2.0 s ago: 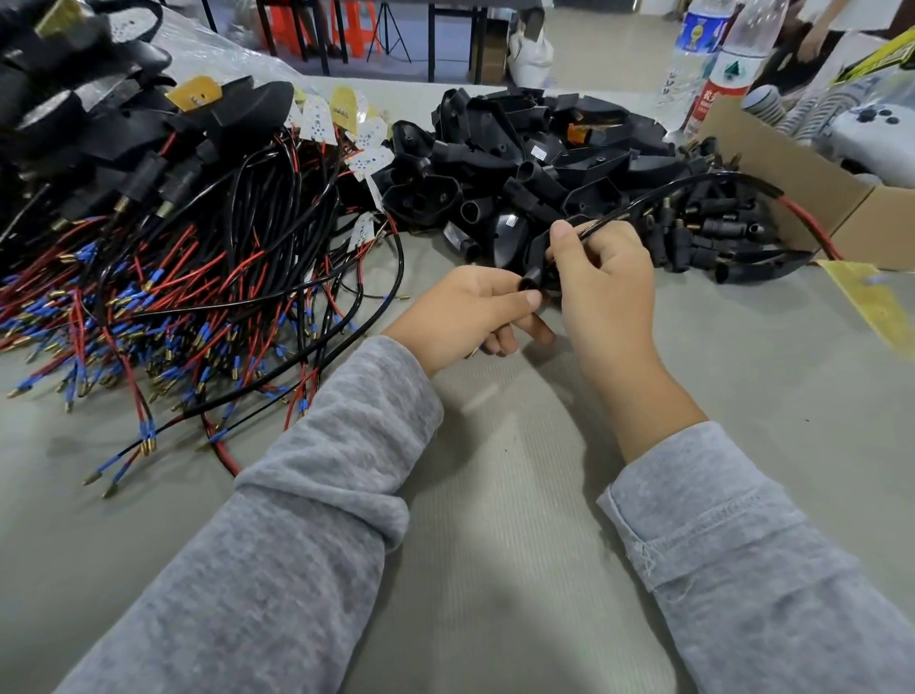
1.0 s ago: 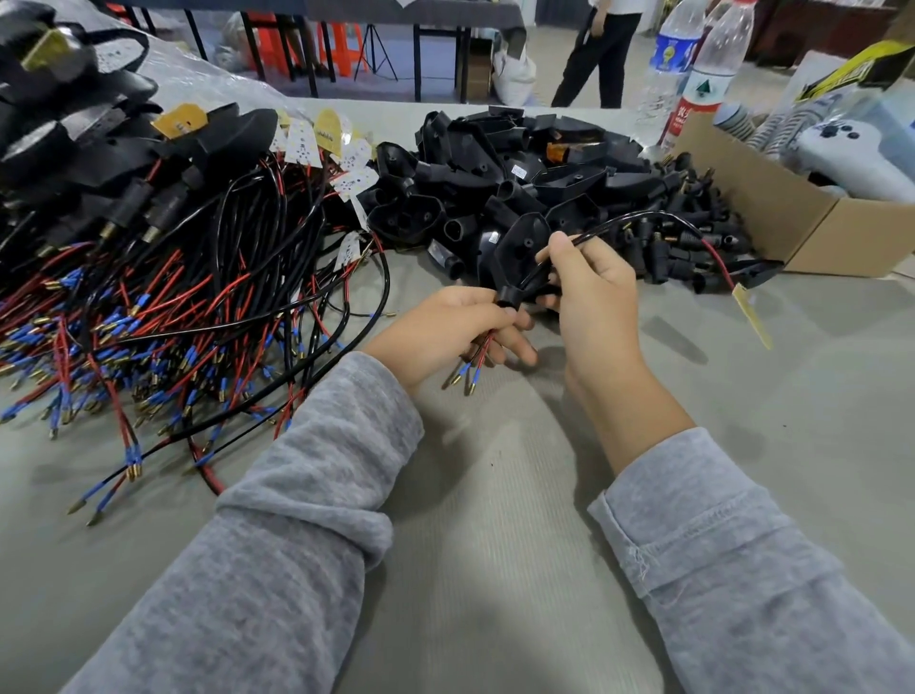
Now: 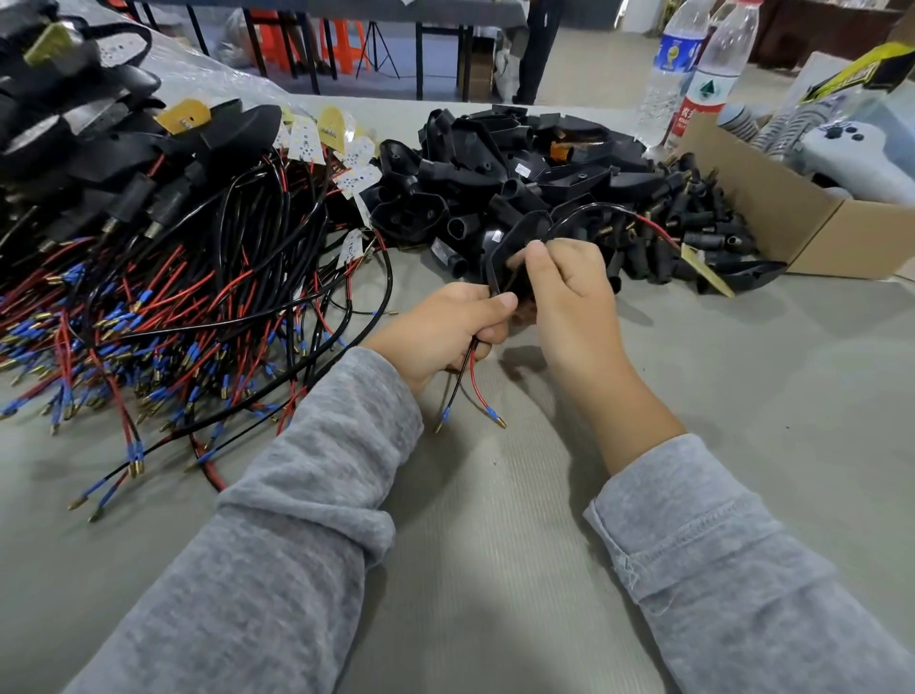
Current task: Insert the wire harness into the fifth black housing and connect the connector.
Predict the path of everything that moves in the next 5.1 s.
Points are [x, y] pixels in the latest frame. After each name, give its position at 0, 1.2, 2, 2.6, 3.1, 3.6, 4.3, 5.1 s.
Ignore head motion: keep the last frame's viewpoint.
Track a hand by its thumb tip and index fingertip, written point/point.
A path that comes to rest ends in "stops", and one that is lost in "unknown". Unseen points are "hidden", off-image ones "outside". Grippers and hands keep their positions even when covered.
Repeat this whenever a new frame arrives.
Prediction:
black plastic lamp housing: [515, 253] [549, 292] [507, 247] [518, 254] [516, 258] [517, 259] [525, 249] [524, 258]
wire harness with white LED board: [523, 279] [533, 303] [475, 370] [473, 381] [468, 385] [469, 390] [453, 415] [463, 430]
left hand: [509, 297]/[492, 319] [533, 335]/[528, 349] [512, 292]/[510, 310] [512, 300]/[500, 316] [514, 298]/[521, 314] [518, 292]/[513, 310] [515, 302]/[525, 309] [524, 314]/[519, 332]
right hand: [528, 246]/[505, 270] [600, 250]/[600, 261] [504, 263]/[504, 273] [562, 209]/[554, 209] [584, 220]/[550, 232] [540, 233]/[520, 260] [544, 244]/[540, 248] [545, 253]/[544, 238]

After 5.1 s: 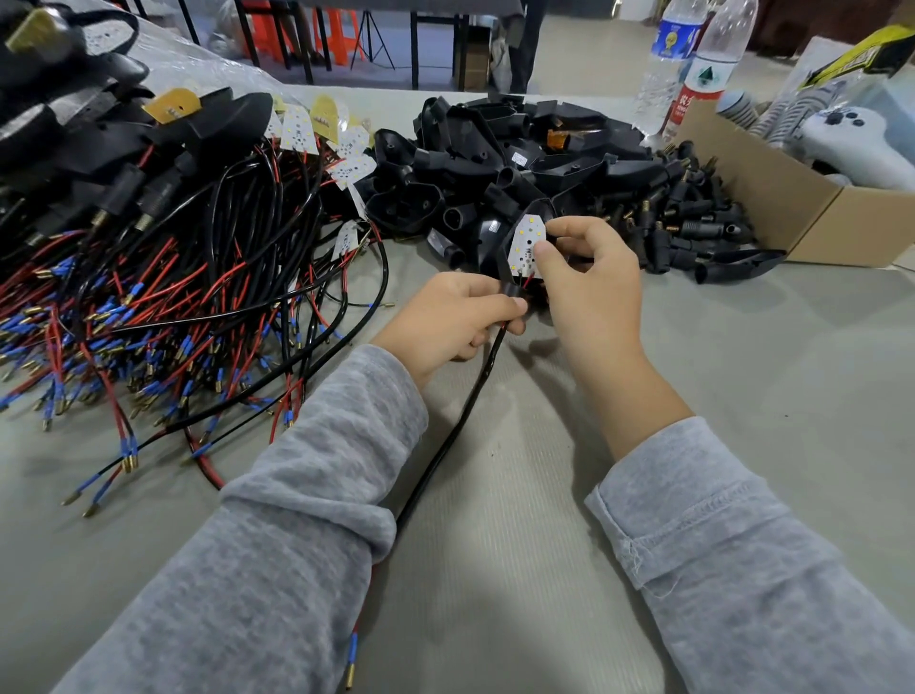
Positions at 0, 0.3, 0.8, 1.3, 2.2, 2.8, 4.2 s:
black plastic lamp housing: [520, 248] [523, 252] [523, 255] [523, 252] [520, 246] [514, 242] [368, 213]
wire harness with white LED board: [460, 422] [457, 427] [451, 430] [450, 436] [454, 442] [458, 447] [474, 354]
left hand: [521, 304]/[516, 323] [517, 315]/[517, 327] [517, 322]/[523, 304] [525, 322]/[525, 301] [533, 330]/[521, 313] [527, 328]/[522, 316] [428, 233]/[430, 235]
right hand: [542, 242]/[541, 227] [544, 241]/[541, 237] [549, 236]/[548, 232] [545, 239]/[541, 235] [531, 241]/[544, 223] [529, 237]/[523, 195] [448, 343]/[438, 234]

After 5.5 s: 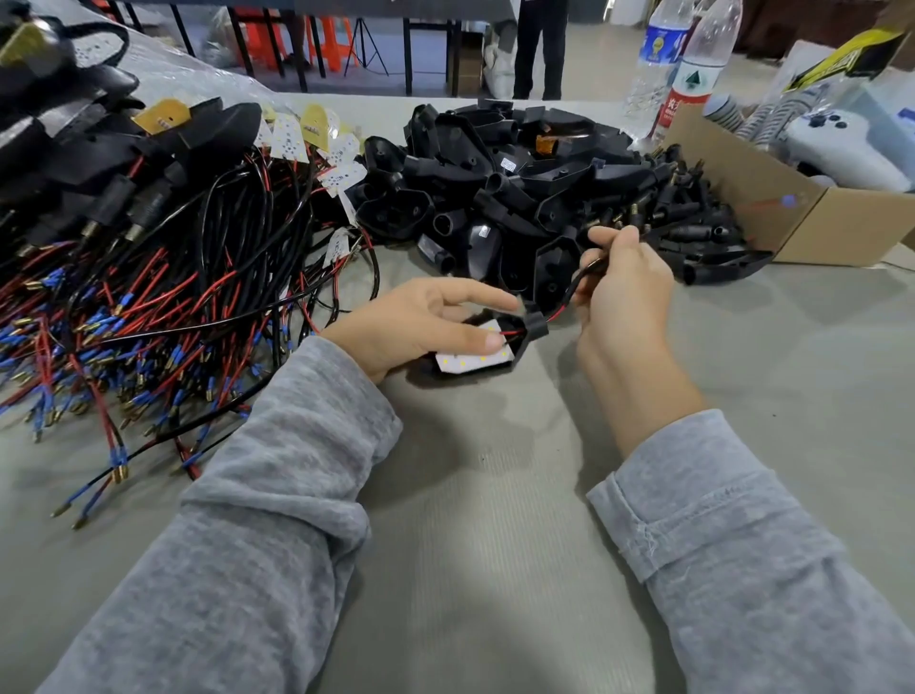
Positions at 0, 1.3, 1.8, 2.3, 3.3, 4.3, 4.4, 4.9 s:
black plastic lamp housing: [482, 345] [513, 458] [522, 466] [528, 467] [527, 475] [491, 507] [497, 510] [498, 521]
wire harness with white LED board: [592, 268] [461, 306] [462, 331] [465, 338] [428, 354] [404, 384] [404, 393] [405, 394]
black connector with brass threaded tip: hidden hidden hidden hidden [530, 243] [490, 238] [498, 231] [541, 232]
left hand: [502, 346]/[522, 311] [436, 235]/[477, 249] [444, 255]/[465, 278] [454, 261]/[466, 280] [419, 251]/[440, 254] [430, 264]/[455, 245] [433, 279]/[460, 260] [460, 269]/[480, 270]
right hand: [626, 236]/[588, 237] [451, 300]/[447, 318] [586, 252]/[598, 227] [606, 250]/[609, 253] [507, 239]/[516, 229] [509, 237]/[500, 236] [502, 253]/[509, 251] [527, 227]/[520, 234]

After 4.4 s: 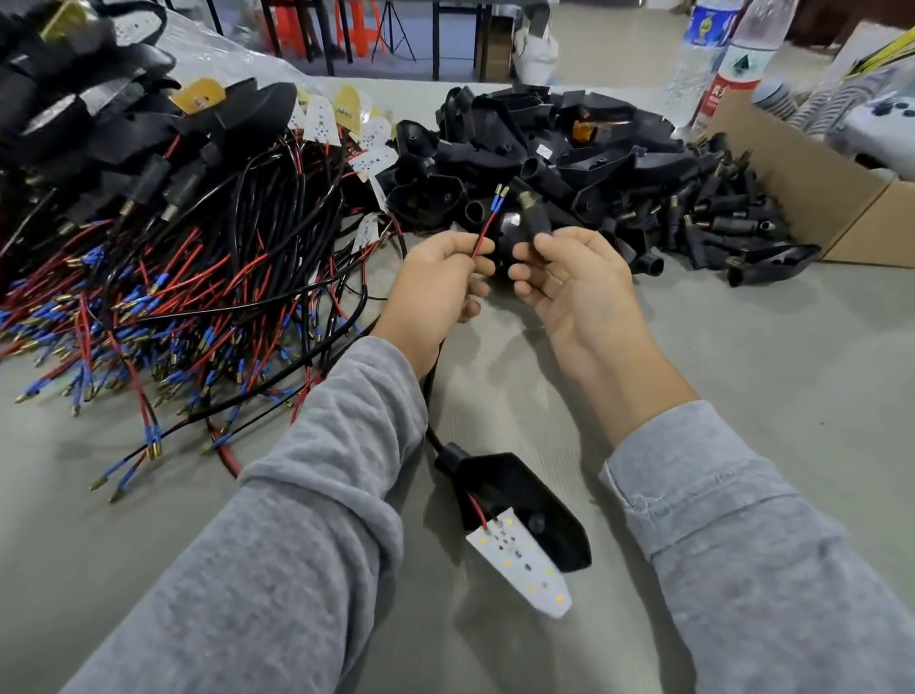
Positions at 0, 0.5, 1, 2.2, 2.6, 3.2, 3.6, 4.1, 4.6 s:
black plastic lamp housing: [520, 507] [522, 518] [521, 520] [534, 550] [534, 547] [537, 550] [535, 549] [536, 549] [540, 557]
black connector with brass threaded tip: [533, 219] [579, 221] [542, 223] [540, 228] [548, 224] [546, 227] [582, 218] [581, 219] [536, 238]
left hand: [463, 268]/[492, 248] [491, 258]/[513, 260] [495, 248]/[500, 250] [505, 270]/[512, 247] [484, 253]/[503, 259] [480, 247]/[490, 253] [498, 248]/[489, 253] [508, 254]/[495, 257] [479, 269]/[491, 252]
right hand: [536, 243]/[545, 240] [564, 216]/[557, 222] [524, 231]/[516, 225] [523, 238]/[515, 244] [532, 235]/[520, 222] [530, 235]/[514, 230] [571, 202]/[560, 221] [564, 207]/[551, 223] [514, 245]/[506, 243]

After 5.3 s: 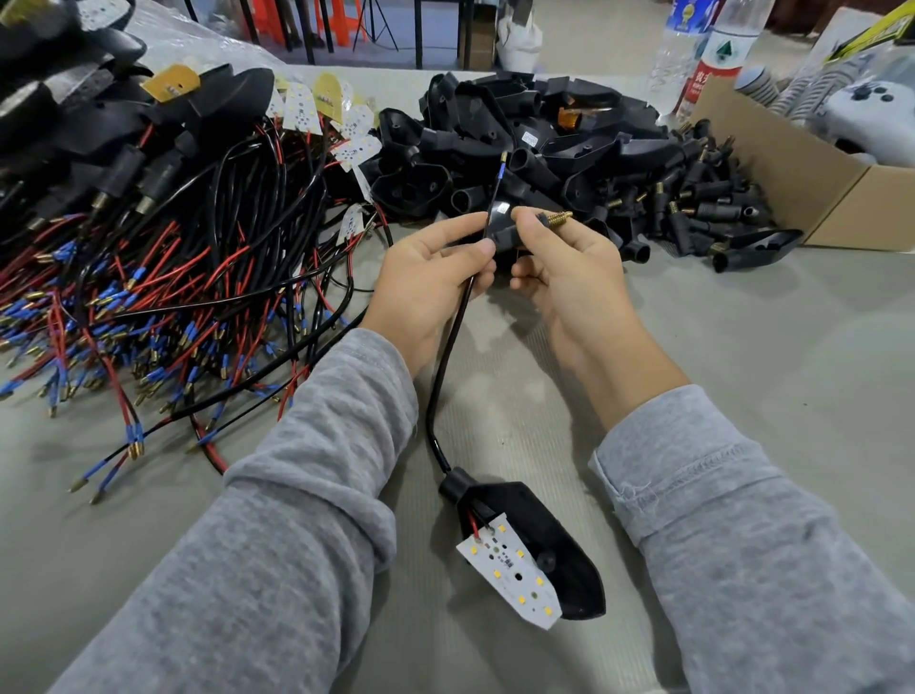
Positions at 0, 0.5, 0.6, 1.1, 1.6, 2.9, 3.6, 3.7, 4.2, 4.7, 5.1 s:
black plastic lamp housing: [529, 544] [529, 542] [528, 544] [529, 550] [527, 553] [528, 542] [528, 532] [528, 532] [536, 561] [553, 590] [553, 592]
wire harness with white LED board: [436, 379] [433, 380] [432, 378] [446, 377] [446, 380] [460, 385] [436, 381] [434, 382] [425, 400] [446, 413] [445, 413]
black connector with brass threaded tip: [520, 232] [519, 237] [520, 238] [535, 226] [555, 223] [571, 227] [524, 246] [523, 246] [530, 246] [505, 245] [500, 246]
left hand: [488, 248]/[488, 219] [493, 249]/[502, 226] [493, 246]/[501, 225] [484, 262]/[489, 215] [503, 258]/[496, 217] [519, 267]/[520, 272] [485, 237]/[505, 230] [487, 235]/[508, 222] [451, 205]/[481, 208] [479, 227]/[506, 229] [470, 229]/[492, 226]
right hand: [519, 221]/[505, 221] [529, 222]/[525, 217] [533, 223]/[527, 219] [508, 234]/[511, 224] [510, 235]/[540, 214] [527, 237]/[558, 220] [537, 212]/[494, 243] [536, 213]/[493, 245] [543, 207]/[507, 243] [521, 210]/[505, 229] [529, 213]/[512, 209]

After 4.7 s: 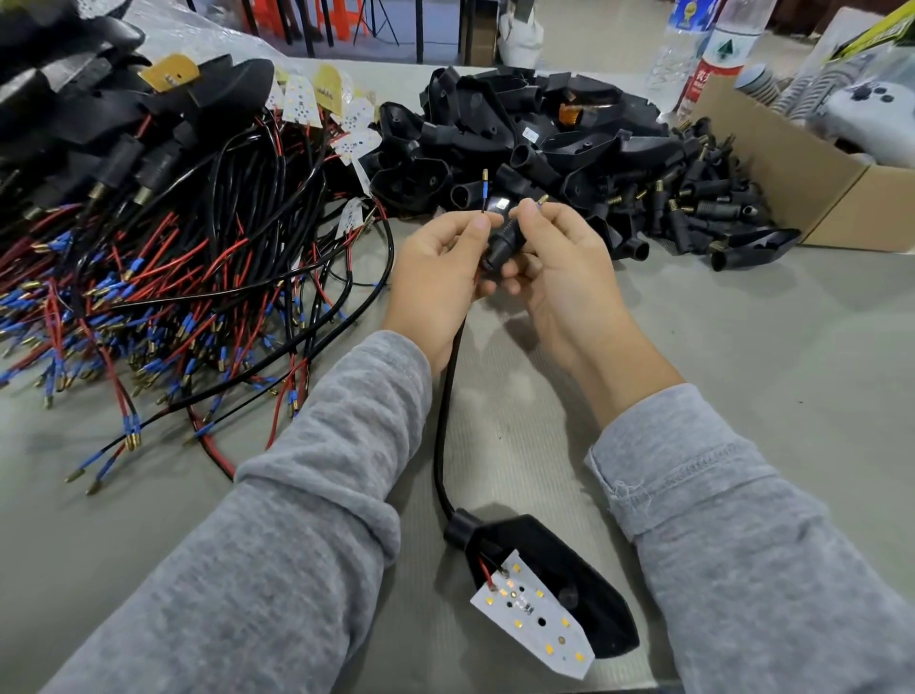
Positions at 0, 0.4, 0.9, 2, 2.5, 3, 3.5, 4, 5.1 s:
black plastic lamp housing: [549, 584] [549, 586] [549, 587] [556, 578] [562, 585] [566, 593] [566, 597] [571, 598] [576, 592]
wire harness with white LED board: [445, 408] [443, 408] [473, 391] [490, 381] [485, 389] [494, 394] [502, 393] [497, 396] [492, 396]
black connector with brass threaded tip: [505, 240] [500, 242] [536, 236] [542, 230] [537, 231] stops
left hand: [479, 222]/[506, 225] [470, 224]/[492, 221] [460, 229]/[486, 202] [492, 248]/[498, 248] [491, 241]/[498, 241] [496, 244]/[502, 254] [488, 245]/[490, 256] [487, 240]/[502, 244] [492, 241]/[497, 251]
right hand: [521, 205]/[505, 224] [529, 209]/[512, 204] [571, 213]/[558, 211] [577, 211]/[568, 211] [573, 210]/[563, 210] [572, 204]/[560, 210] [581, 206]/[566, 210] [575, 211]/[569, 215] [568, 215]/[563, 220]

